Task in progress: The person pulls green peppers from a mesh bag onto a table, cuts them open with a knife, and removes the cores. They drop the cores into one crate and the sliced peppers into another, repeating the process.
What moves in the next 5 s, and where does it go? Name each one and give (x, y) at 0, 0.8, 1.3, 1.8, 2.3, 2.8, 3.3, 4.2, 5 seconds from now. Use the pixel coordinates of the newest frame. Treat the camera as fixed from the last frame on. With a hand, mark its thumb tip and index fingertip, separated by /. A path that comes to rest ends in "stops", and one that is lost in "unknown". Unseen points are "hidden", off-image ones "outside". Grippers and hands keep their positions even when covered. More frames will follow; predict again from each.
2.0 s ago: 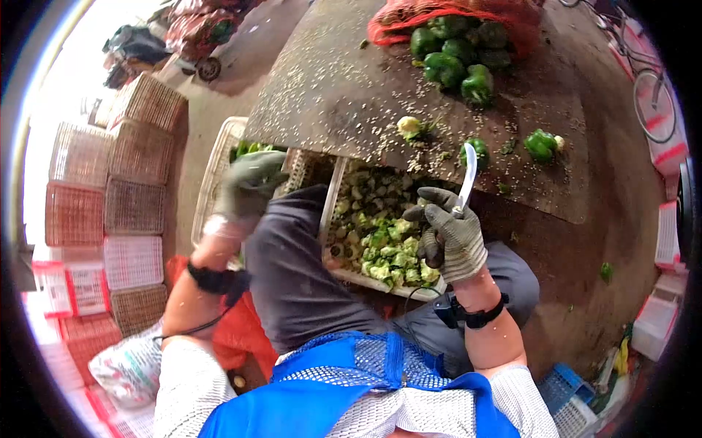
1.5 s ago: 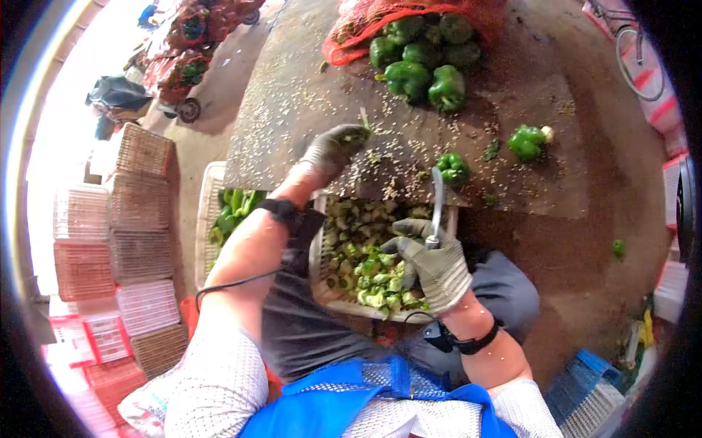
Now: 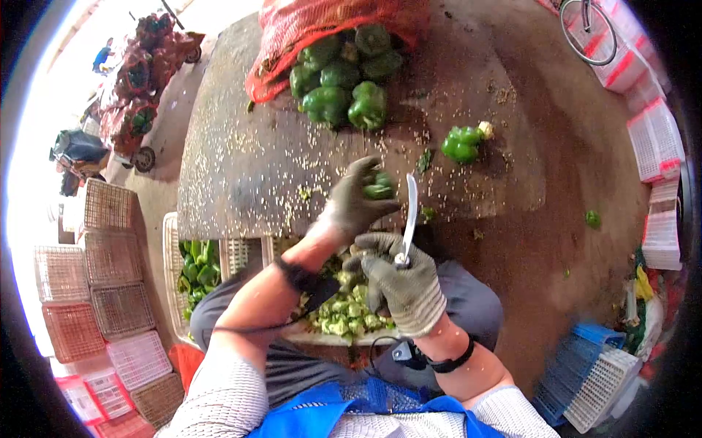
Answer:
curved knife: (409, 230) (306, 269) (304, 269) (319, 270) (337, 243) (330, 229) (324, 231) (316, 274) (314, 278)
green bell pepper: (377, 185) (272, 269) (224, 210) (296, 254) (298, 260) (308, 255) (309, 251) (309, 313) (302, 309)
left hand: (389, 193)/(379, 173) (290, 302)/(280, 231) (193, 197)/(230, 189) (305, 262)/(293, 242) (266, 220)/(304, 243) (253, 214)/(260, 209) (298, 276)/(302, 253) (300, 330)/(313, 314) (290, 329)/(300, 317)
right hand: (368, 260)/(361, 245) (287, 310)/(278, 290) (294, 305)/(293, 298) (295, 281)/(303, 247) (299, 279)/(307, 256) (318, 253)/(301, 255) (307, 248)/(296, 246) (302, 301)/(304, 303) (299, 313)/(300, 298)

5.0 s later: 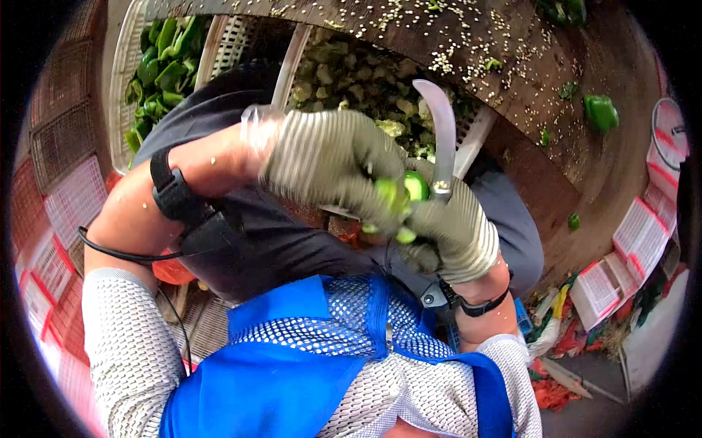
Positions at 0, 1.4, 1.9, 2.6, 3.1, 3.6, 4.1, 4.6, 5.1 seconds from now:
curved knife: (444, 153) (461, 190) (559, 179) (541, 106) (533, 129) (514, 128) (558, 133) (550, 186) (609, 237)
green bell pepper: (399, 199) hidden hidden (499, 88) (481, 130) (477, 134) (484, 148) (111, 145) hidden
left hand: (377, 239)/(390, 212) (138, 193)/(93, 153) (527, 186)/(557, 115) (465, 152)/(483, 96) (432, 168)/(459, 148) (434, 177)/(455, 156) (419, 114)/(439, 69) (127, 198)/(110, 162) (473, 61)/outside
right hand: (398, 208)/(383, 166) (384, 263)/(376, 185) (477, 230)/(478, 139) (513, 115)/(483, 88) (450, 160)/(450, 113) (451, 140)/(450, 113) (524, 127)/(489, 112) (519, 206)/(441, 155) (598, 265)/(564, 221)

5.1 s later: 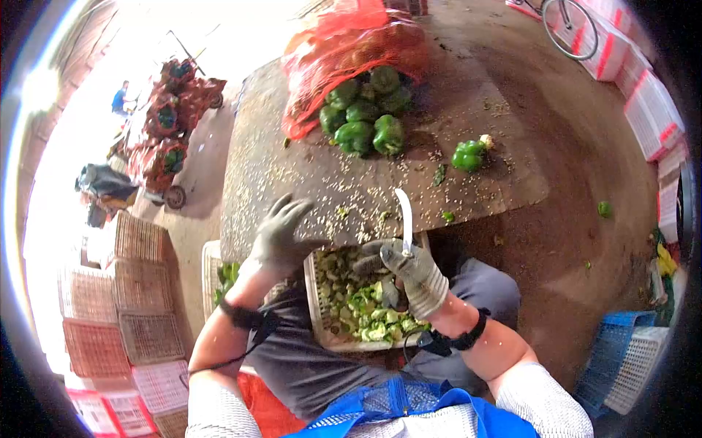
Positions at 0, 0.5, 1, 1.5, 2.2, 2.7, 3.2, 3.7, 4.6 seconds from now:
curved knife: (407, 230) (431, 207) (422, 210) (348, 258) (347, 266) (367, 263) (379, 225) (381, 225) (373, 247)
green bell pepper: (388, 135) (395, 134) (378, 171) (330, 248) (290, 220) (347, 255) (346, 255) (357, 256) (372, 282)
left hand: (320, 238)/(308, 201) (409, 136)/(403, 119) (392, 170)/(378, 149) (350, 278)/(307, 221) (257, 206)/(284, 203) (361, 266)/(340, 235) (303, 221)/(330, 221) (260, 207)/(272, 203) (359, 305)/(371, 285)
right hand: (386, 248)/(367, 253) (407, 223)/(397, 226) (399, 236)/(389, 232) (336, 292)/(324, 282) (339, 287)/(337, 287) (339, 281)/(350, 238) (352, 259)/(353, 236) (355, 256)/(352, 240) (359, 270)/(358, 275)

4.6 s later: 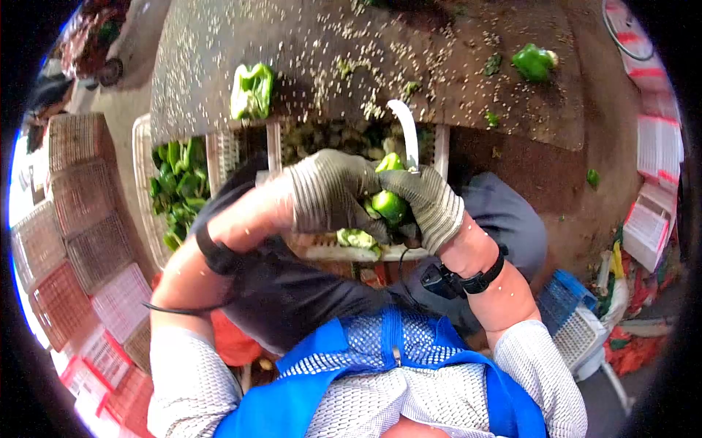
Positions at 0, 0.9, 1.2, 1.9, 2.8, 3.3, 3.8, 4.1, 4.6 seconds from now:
curved knife: (410, 142) (460, 126) (418, 170) (433, 129) (423, 92) (432, 97) (457, 177) (543, 182) (628, 170)
green bell pepper: (388, 192) (399, 175) (257, 247) (253, 86) (378, 114) (378, 117) hidden hidden hidden
left hand: (372, 233)/(389, 198) (316, 230)/(328, 191) (263, 282)/(248, 268) (256, 93)/(261, 91) (358, 151)/(368, 139) (349, 190)/(373, 134) (153, 261)/(141, 247) (276, 209)/(255, 157) (546, 84)/(552, 65)
right hand: (381, 177)/(374, 182) (425, 169)/(398, 144) (396, 215)/(348, 177) (389, 171)/(377, 147) (376, 146)/(362, 108) (385, 135)/(380, 108) (419, 231)/(374, 189) (521, 239)/(477, 192) (615, 175)/(583, 148)

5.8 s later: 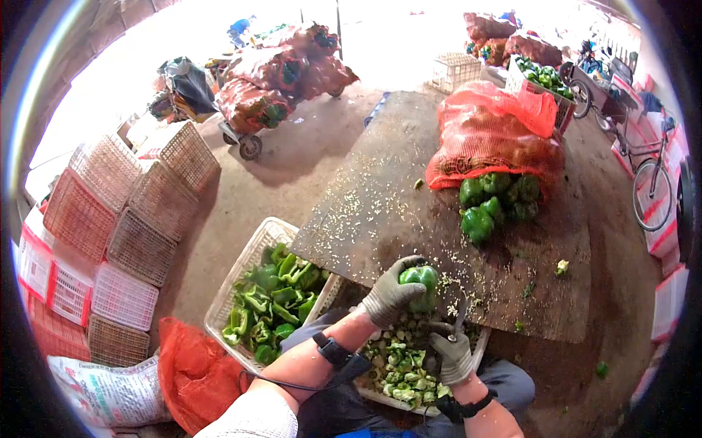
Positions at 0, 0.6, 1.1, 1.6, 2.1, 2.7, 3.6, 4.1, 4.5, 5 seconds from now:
curved knife: (460, 318) (448, 323) (465, 330) (482, 317) (503, 307) (478, 311) (461, 307) (286, 290) (393, 309) (475, 324)
green bell pepper: (419, 287) (449, 310) (428, 281) (466, 322) (473, 325) (459, 325) (431, 331) (274, 301) (296, 372) (398, 338)
left hand: (424, 285)/(423, 258) (451, 340)/(456, 277) (423, 261)/(438, 269) (473, 327)/(473, 299) (424, 265)/(446, 277) (443, 338)/(443, 332) (387, 288)/(392, 300) (222, 342)/(233, 346) (289, 357)/(300, 360) (387, 306)/(404, 295)
right hand: (429, 336)/(427, 324) (429, 347)/(423, 334) (443, 341)/(439, 334) (458, 338)/(473, 310) (482, 328)/(469, 316) (458, 324)/(453, 322) (437, 329)/(430, 324) (279, 305)/(286, 298) (373, 324)/(380, 315) (455, 337)/(443, 327)

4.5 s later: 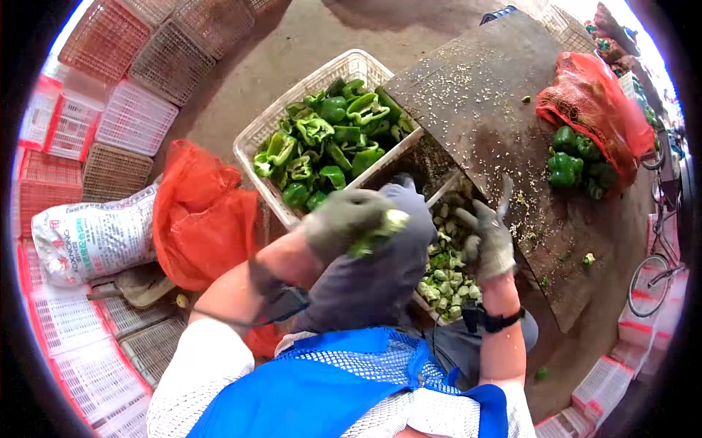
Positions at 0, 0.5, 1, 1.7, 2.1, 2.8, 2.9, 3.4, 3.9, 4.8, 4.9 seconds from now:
curved knife: (505, 200) (561, 257) (567, 235) (548, 232) (556, 236) (543, 257) (552, 260) (579, 272) (572, 260) (557, 256) (560, 251)
green bell pepper: (378, 232) (518, 236) (551, 241) (534, 232) (535, 235) (509, 221) (444, 170) hidden hidden hidden hidden
green bell pepper: (564, 171) (564, 171) (564, 171) (564, 171) (564, 171) (564, 171) (564, 171) (564, 171) (559, 179) (564, 245) (566, 236)
left hand: (385, 209)/(390, 218) (532, 195)/(539, 194) (543, 263)/(559, 242) (535, 238)/(526, 236) (546, 196)/(545, 200) (496, 234)/(519, 207) (437, 176)/(437, 140) (548, 192)/(581, 170) (561, 195)/(566, 181) (554, 275)/(583, 230) (557, 269)/(582, 221)
right hand: (486, 206)/(478, 200) (548, 260)/(533, 244) (553, 232)/(544, 227) (534, 233)/(529, 226) (544, 235)/(537, 225) (537, 267)/(519, 253) (544, 273)/(528, 254) (573, 276)/(562, 261) (568, 265)/(559, 256) (537, 267)/(541, 252) (541, 266)/(546, 250)

